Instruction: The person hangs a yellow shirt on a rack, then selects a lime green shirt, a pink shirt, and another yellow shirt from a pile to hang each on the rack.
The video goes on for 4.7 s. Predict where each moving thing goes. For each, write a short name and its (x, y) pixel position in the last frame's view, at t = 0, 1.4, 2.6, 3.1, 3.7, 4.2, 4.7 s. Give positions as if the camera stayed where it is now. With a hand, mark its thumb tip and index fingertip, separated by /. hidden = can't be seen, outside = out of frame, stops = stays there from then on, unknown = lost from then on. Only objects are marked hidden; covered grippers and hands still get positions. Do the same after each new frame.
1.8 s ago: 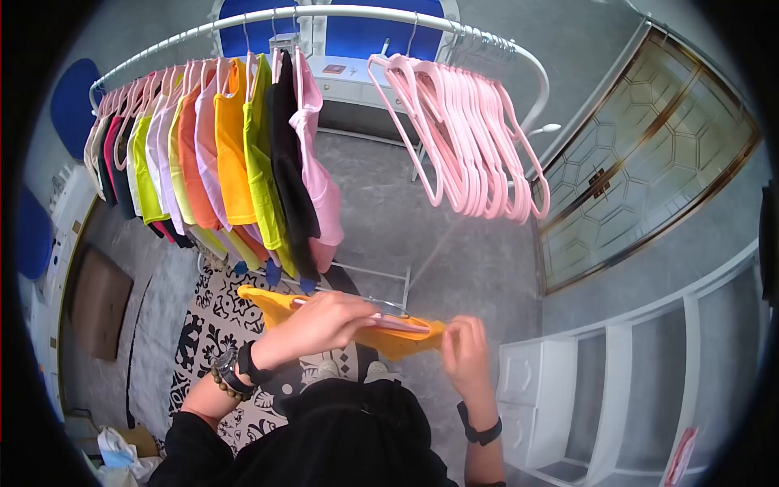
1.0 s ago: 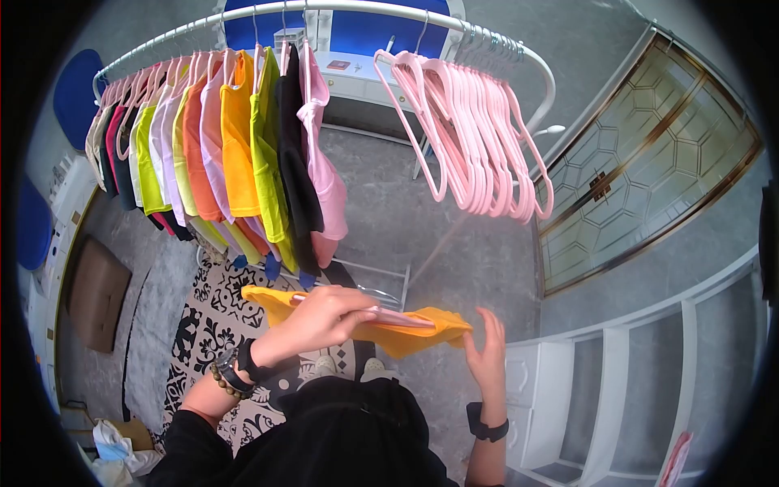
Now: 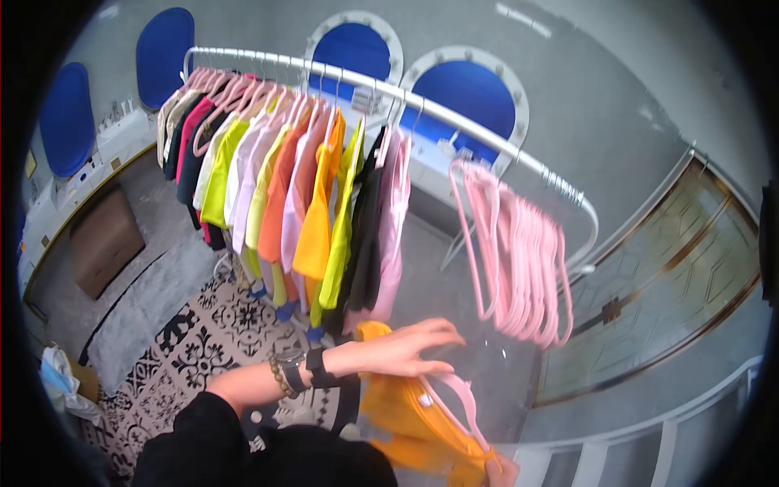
orange-yellow shirt: (416, 420) (423, 281) hidden hidden hidden hidden hidden
pink hanger: (455, 385) (411, 133) hidden hidden hidden hidden hidden
left hand: (449, 371)/(462, 344) (326, 373)/(337, 358) unknown
right hand: (486, 462)/(479, 461) (449, 259)/(448, 247) unknown

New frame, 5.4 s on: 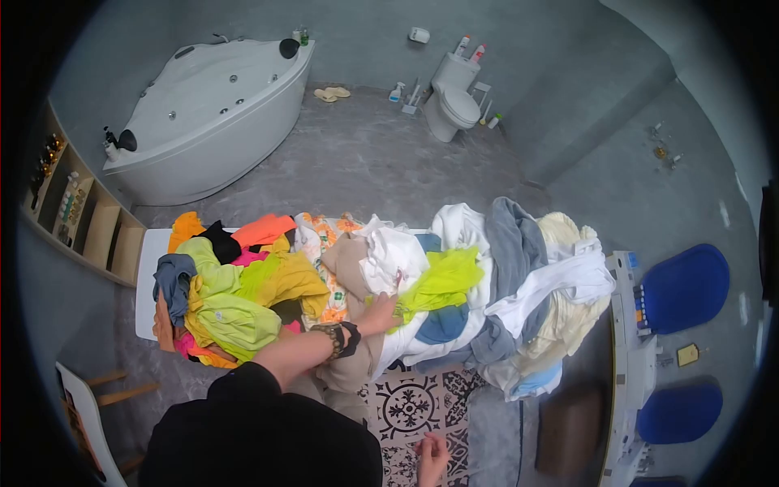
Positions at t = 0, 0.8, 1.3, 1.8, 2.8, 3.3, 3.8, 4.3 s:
lime green shirt: (438, 282) (370, 383) outside outside hidden hidden hidden hidden
left hand: (396, 317)/(394, 303) (408, 422)/(404, 409) (391, 486)/(399, 486) outside unknown
right hand: (428, 439)/(425, 437) (414, 424)/(416, 411) outside unknown

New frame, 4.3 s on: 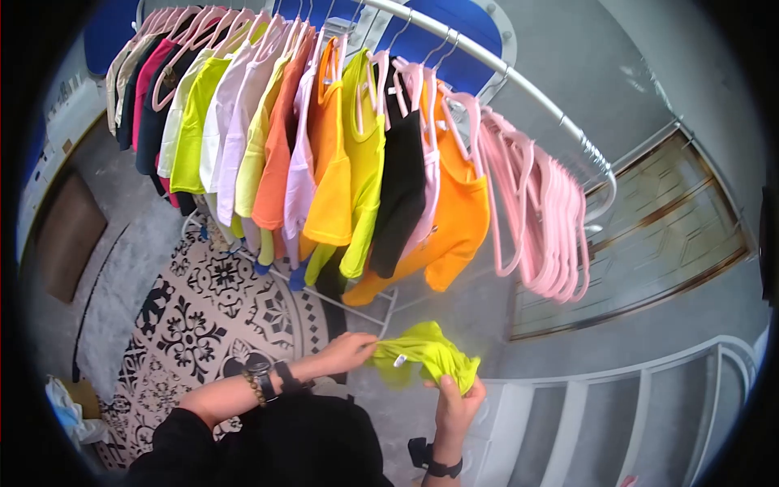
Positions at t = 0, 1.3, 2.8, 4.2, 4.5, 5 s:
lime green shirt: (426, 357) (341, 358) (381, 351) (319, 348) (329, 326) (326, 336)
pink hanger: (502, 195) (521, 209) (406, 370) (375, 359) (370, 354) (368, 347)
left hand: (375, 347)/(376, 345) (370, 318)/(371, 316) (360, 326)/(361, 324) (299, 340)/(321, 320) (289, 326)/(319, 302) (331, 354)/(363, 331)
right hand: (442, 376)/(442, 361) (527, 277)/(523, 266) (429, 388)/(428, 390) (395, 375)/(400, 375) (391, 365)/(393, 367) (374, 352)/(378, 355)

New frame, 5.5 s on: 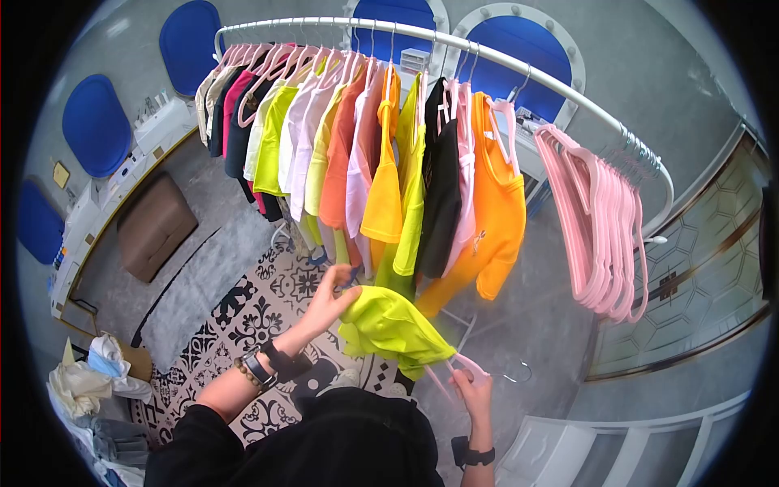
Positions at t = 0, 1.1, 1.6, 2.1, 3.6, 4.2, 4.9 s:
lime green shirt: (392, 329) (430, 337) (431, 341) (406, 331) (368, 302) (391, 313) (421, 359)
pink hanger: (463, 365) (489, 389) (486, 401) (472, 390) (456, 355) (470, 360) (499, 361)
left hand: (354, 289)/(354, 270) (394, 293)/(400, 298) (401, 288)/(412, 289) (389, 279)/(396, 281) (344, 251)/(356, 251) (339, 255)/(344, 223) (441, 341)/(438, 332)
right hand: (455, 372)/(455, 360) (482, 393)/(484, 381) (472, 406)/(466, 403) (465, 392)/(462, 395) (451, 359)/(450, 362) (459, 363)/(458, 364) (441, 372)/(446, 364)

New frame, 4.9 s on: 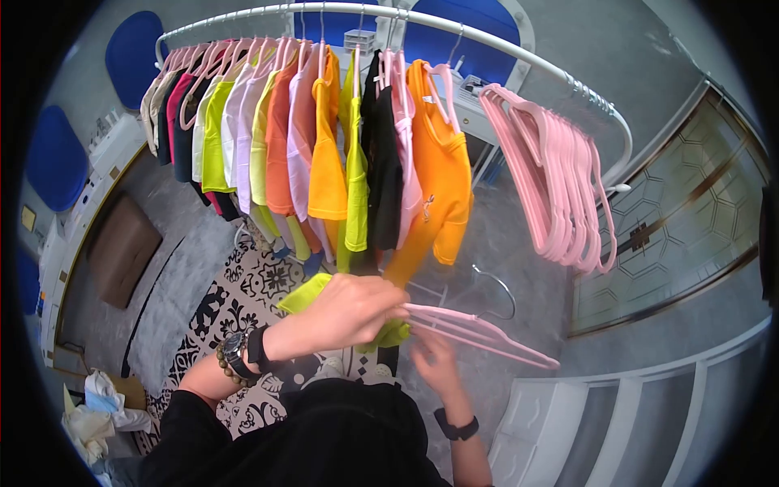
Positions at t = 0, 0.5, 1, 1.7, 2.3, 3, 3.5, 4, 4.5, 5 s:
lime green shirt: (380, 334) (361, 331) (400, 338) (399, 317) (465, 373) (499, 276) (472, 187) (480, 191) stops
pink hanger: (463, 326) (374, 310) (396, 312) (459, 318) (508, 354) (533, 190) (475, 100) stops
left hand: (398, 313)/(394, 304) (318, 292)/(318, 287) (356, 306)/(354, 296) (314, 276)/(333, 260) (477, 327)/(474, 322) (456, 282)/(471, 242) (393, 299)/(414, 281) (355, 325)/(368, 318) (304, 336)/(313, 329) (296, 296)/(308, 286)
right hand: (410, 346)/(413, 337) (453, 364)/(455, 358) (451, 343)/(460, 333) (498, 355)/(503, 355) (530, 424)/(532, 421) (553, 330)/(550, 301) (495, 200)/(500, 183) (557, 221)/(574, 202) (529, 199)/(538, 210) (540, 211)/(547, 220)

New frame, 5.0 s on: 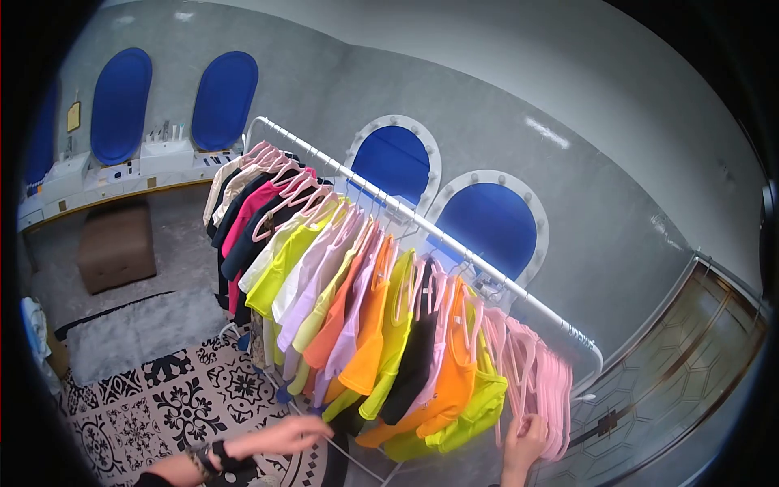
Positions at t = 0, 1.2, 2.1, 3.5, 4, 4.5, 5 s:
orange-yellow shirt: (450, 377) (453, 339) (427, 364) (427, 364) (427, 364) (427, 364) hidden
pink hanger: (473, 314) (471, 307) (460, 291) (460, 291) (460, 291) hidden hidden
lime green shirt: (480, 402) (480, 402) (473, 382) (449, 384) (449, 384) (449, 384) hidden
pink hanger: (493, 331) (493, 331) (492, 325) (474, 313) (474, 313) hidden hidden
bunch of pink hangers: (538, 387) (534, 379) (534, 379) (539, 373) (532, 370) (532, 370) hidden
black shirt: (413, 359) (394, 340) (400, 335) (398, 333) (394, 337) hidden hidden
light pink shirt: (436, 359) (415, 335) (421, 324) (413, 345) (405, 354) hidden hidden
left hand: (318, 438)/(331, 434) (379, 344)/(390, 321) (377, 366)/(386, 361) (388, 378)/(399, 381) (344, 405)/(356, 406) (157, 461)/(163, 457) unknown
right hand: (518, 420)/(522, 426) (427, 356)/(442, 339) (500, 373)/(516, 363) (516, 400)/(528, 390) (410, 437)/(414, 434) (226, 459)/(224, 452) unknown

